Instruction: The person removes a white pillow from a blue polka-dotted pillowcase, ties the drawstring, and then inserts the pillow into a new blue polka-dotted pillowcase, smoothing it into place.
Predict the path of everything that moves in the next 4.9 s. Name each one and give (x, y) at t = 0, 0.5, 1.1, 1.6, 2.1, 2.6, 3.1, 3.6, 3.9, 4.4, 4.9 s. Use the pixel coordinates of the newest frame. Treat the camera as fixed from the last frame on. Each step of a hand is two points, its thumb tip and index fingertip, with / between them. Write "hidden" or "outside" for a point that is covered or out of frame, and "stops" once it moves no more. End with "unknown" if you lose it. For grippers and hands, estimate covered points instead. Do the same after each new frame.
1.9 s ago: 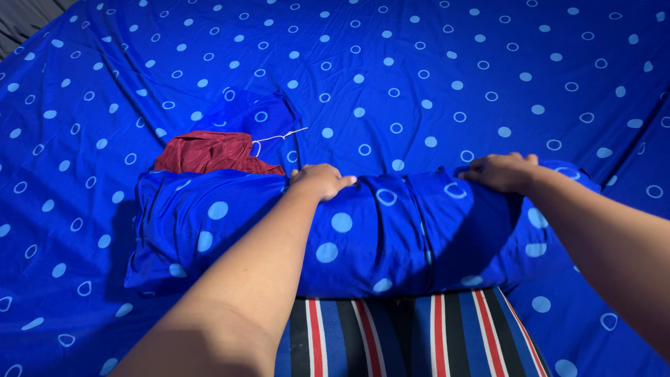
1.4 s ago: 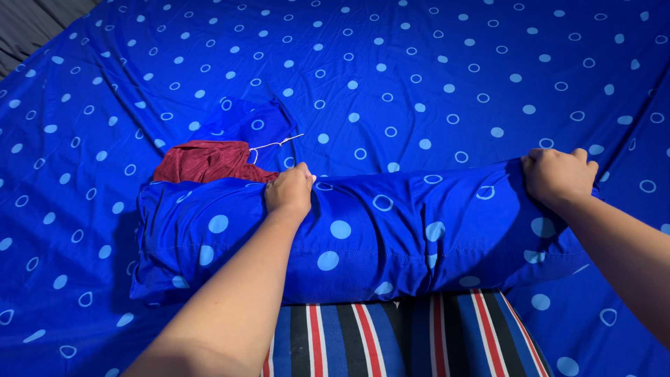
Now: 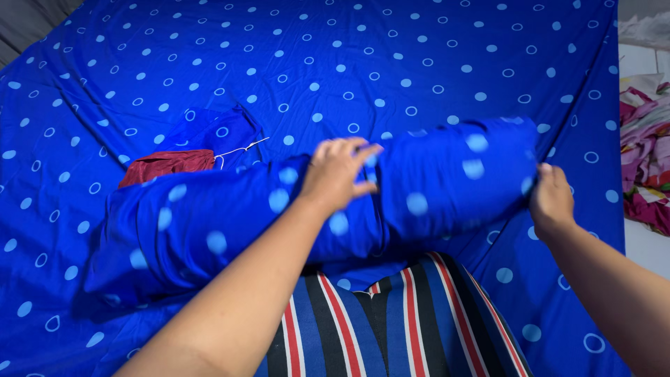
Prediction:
blue polka-dot bolster: (319, 209) (310, 200) (307, 200) (321, 198) (305, 176) (306, 175) (295, 172) (310, 172) (312, 176) (337, 175) (359, 168)
left hand: (375, 189)/(380, 146) (354, 163)/(337, 136) (334, 181)/(313, 140) (309, 192)/(315, 164) (345, 195)/(335, 146) (337, 161)/(328, 151) (319, 144)/(312, 134) (307, 152)/(287, 121) (299, 162)/(281, 130) (227, 148)/(197, 125) (143, 159)/(120, 167)
right hand: (545, 166)/(538, 171) (512, 147)/(516, 159) (538, 147)/(536, 160) (528, 144)/(523, 164) (499, 121)/(526, 117) (437, 159)/(456, 157) (489, 144)/(495, 148) (529, 171)/(554, 178) (589, 176)/(593, 176) (505, 143)/(523, 129) (404, 135)/(416, 112)

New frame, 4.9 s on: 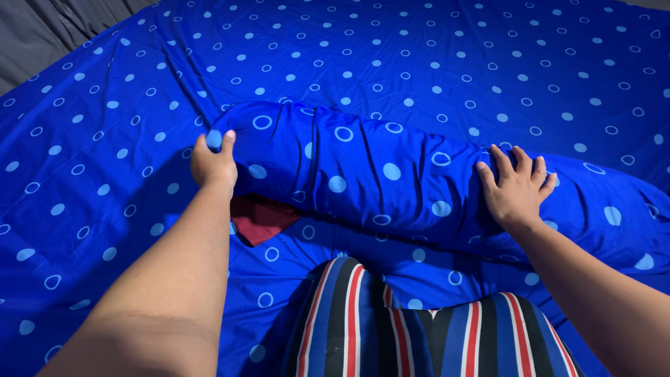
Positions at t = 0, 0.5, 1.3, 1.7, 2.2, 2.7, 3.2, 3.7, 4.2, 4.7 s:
blue polka-dot bolster: (429, 188) (391, 189) (411, 240) (412, 165) (412, 190) (396, 200) (391, 203) (393, 201) (408, 168) (406, 154)
left hand: (231, 133)/(207, 136) (138, 130)/(123, 131) (235, 167)/(206, 173) (190, 129)/(179, 127) (216, 123)/(190, 142) (159, 139)/(149, 143) (130, 162)/(123, 155) (311, 154)/(299, 133) (338, 139)/(324, 136) (354, 150)/(346, 152)
right hand: (481, 167)/(495, 148) (501, 179)/(514, 162) (470, 197)/(477, 204) (517, 123)/(524, 149) (478, 150)/(496, 133) (469, 176)/(475, 157) (479, 178)/(492, 156) (481, 191)/(493, 251) (458, 155)/(442, 169) (465, 131)/(472, 146)

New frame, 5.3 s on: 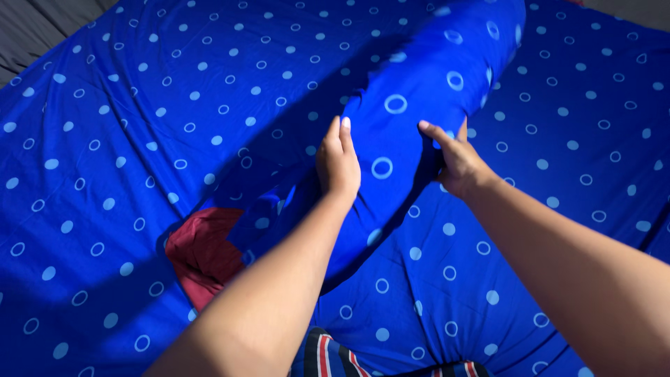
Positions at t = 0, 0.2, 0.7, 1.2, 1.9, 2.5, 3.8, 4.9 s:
blue polka-dot bolster: (393, 147) (386, 118) (407, 120) stops
white pillow: hidden hidden hidden hidden outside outside outside (541, 322)
left hand: (344, 121)/(344, 122) (360, 131)/(342, 106) (378, 178)/(358, 140) (529, 212)/(516, 178) outside outside outside/(630, 310) (486, 204)/(430, 163)
right hand: (424, 126)/(453, 113) (410, 125)/(429, 110) (417, 167)/(418, 155) (571, 201)/(556, 179) outside outside outside outside

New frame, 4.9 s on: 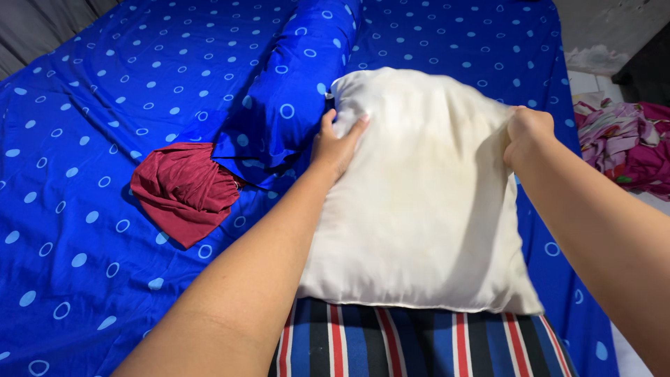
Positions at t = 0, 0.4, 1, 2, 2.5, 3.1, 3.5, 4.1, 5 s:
white pillow: (419, 194) (394, 187) (394, 182) (377, 179) (382, 243) stops
blue polka-dot pillowcase: hidden hidden (237, 134) (100, 98) (268, 78) (334, 130) (380, 70) (379, 117) (359, 176)
folded blue polka-dot pillowcase: (204, 131) (204, 131) (204, 131) (107, 80) (230, 56) (264, 124) (225, 172) (123, 228) (123, 228)
left hand: (367, 123)/(332, 113) (308, 145)/(308, 146) (246, 150)/(234, 150) (133, 102)/(118, 98) (247, 59)/(234, 44) (291, 67)/(292, 77) (196, 116)/(174, 116) (316, 88)/(327, 90) (314, 24)/(317, 14)
right hand: (516, 112)/(509, 111) (422, 143)/(437, 127) (417, 140)/(436, 130) (399, 138)/(418, 127) (349, 70)/(351, 63) (358, 104)/(349, 125) (430, 67)/(403, 80) (416, 103)/(399, 119) (359, 104)/(359, 65)

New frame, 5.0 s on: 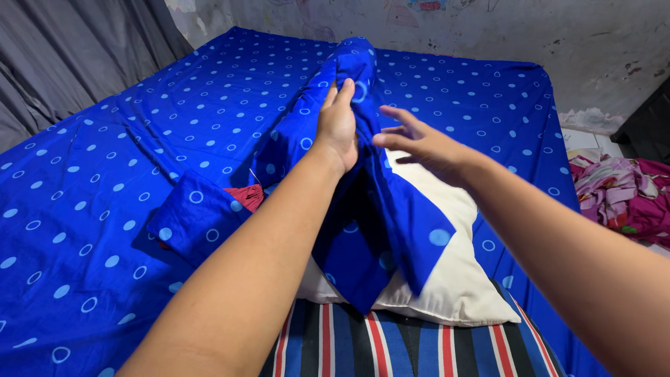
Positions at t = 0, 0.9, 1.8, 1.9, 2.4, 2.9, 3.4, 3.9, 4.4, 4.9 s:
blue polka-dot pillowcase: (377, 209) (371, 174) (356, 210) (357, 213) (353, 204) (351, 182) (352, 233) (362, 219) (385, 187) (347, 223)
left hand: (349, 80)/(352, 74) (260, 118)/(278, 118) (257, 213)/(236, 212) (270, 206)/(245, 201) (285, 170)/(282, 171) (247, 130)/(247, 135) (297, 209)/(297, 205) (300, 246)/(308, 240) (331, 212)/(327, 200) (299, 147)/(266, 123)
right hand: (382, 141)/(384, 113) (486, 94)/(475, 90) (501, 169)/(532, 170) (488, 165)/(510, 153) (430, 147)/(423, 150) (436, 140)/(437, 137) (417, 156)/(417, 175) (414, 108)/(406, 123) (445, 76)/(434, 83) (458, 147)/(457, 147)

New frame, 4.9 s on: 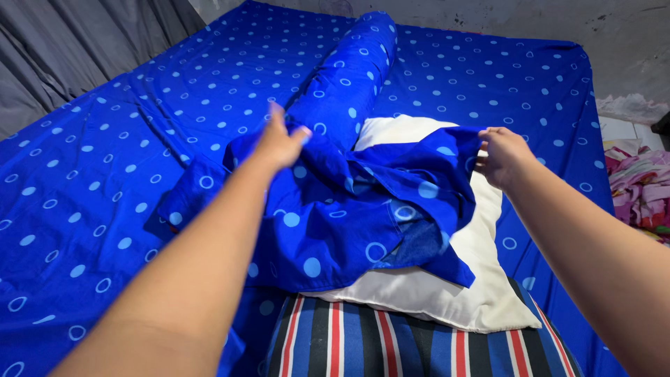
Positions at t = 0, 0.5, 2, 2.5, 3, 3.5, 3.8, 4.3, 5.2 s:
white pillow: (440, 278) (440, 278) (525, 171) (447, 201) (428, 233) (421, 232) (425, 230) (424, 194) (421, 207)
blue polka-dot pillowcase: (356, 209) (359, 215) (343, 222) (326, 243) (307, 253) (300, 248) (307, 251) (279, 214) (283, 133)
left hand: (308, 130)/(273, 103) (346, 196)/(339, 171) (302, 145)/(285, 154) (286, 155)/(289, 164) (282, 168)/(282, 179) (284, 162)/(283, 171) (300, 180)/(283, 179) (273, 106)/(274, 116) (295, 77)/(296, 76)
right hand: (480, 134)/(479, 133) (480, 178)/(474, 179) (567, 70)/(558, 55) (425, 228)/(422, 207) (415, 228)/(411, 234) (406, 152)/(426, 149) (392, 149)/(424, 138) (408, 108)/(415, 105) (406, 100)/(398, 97)

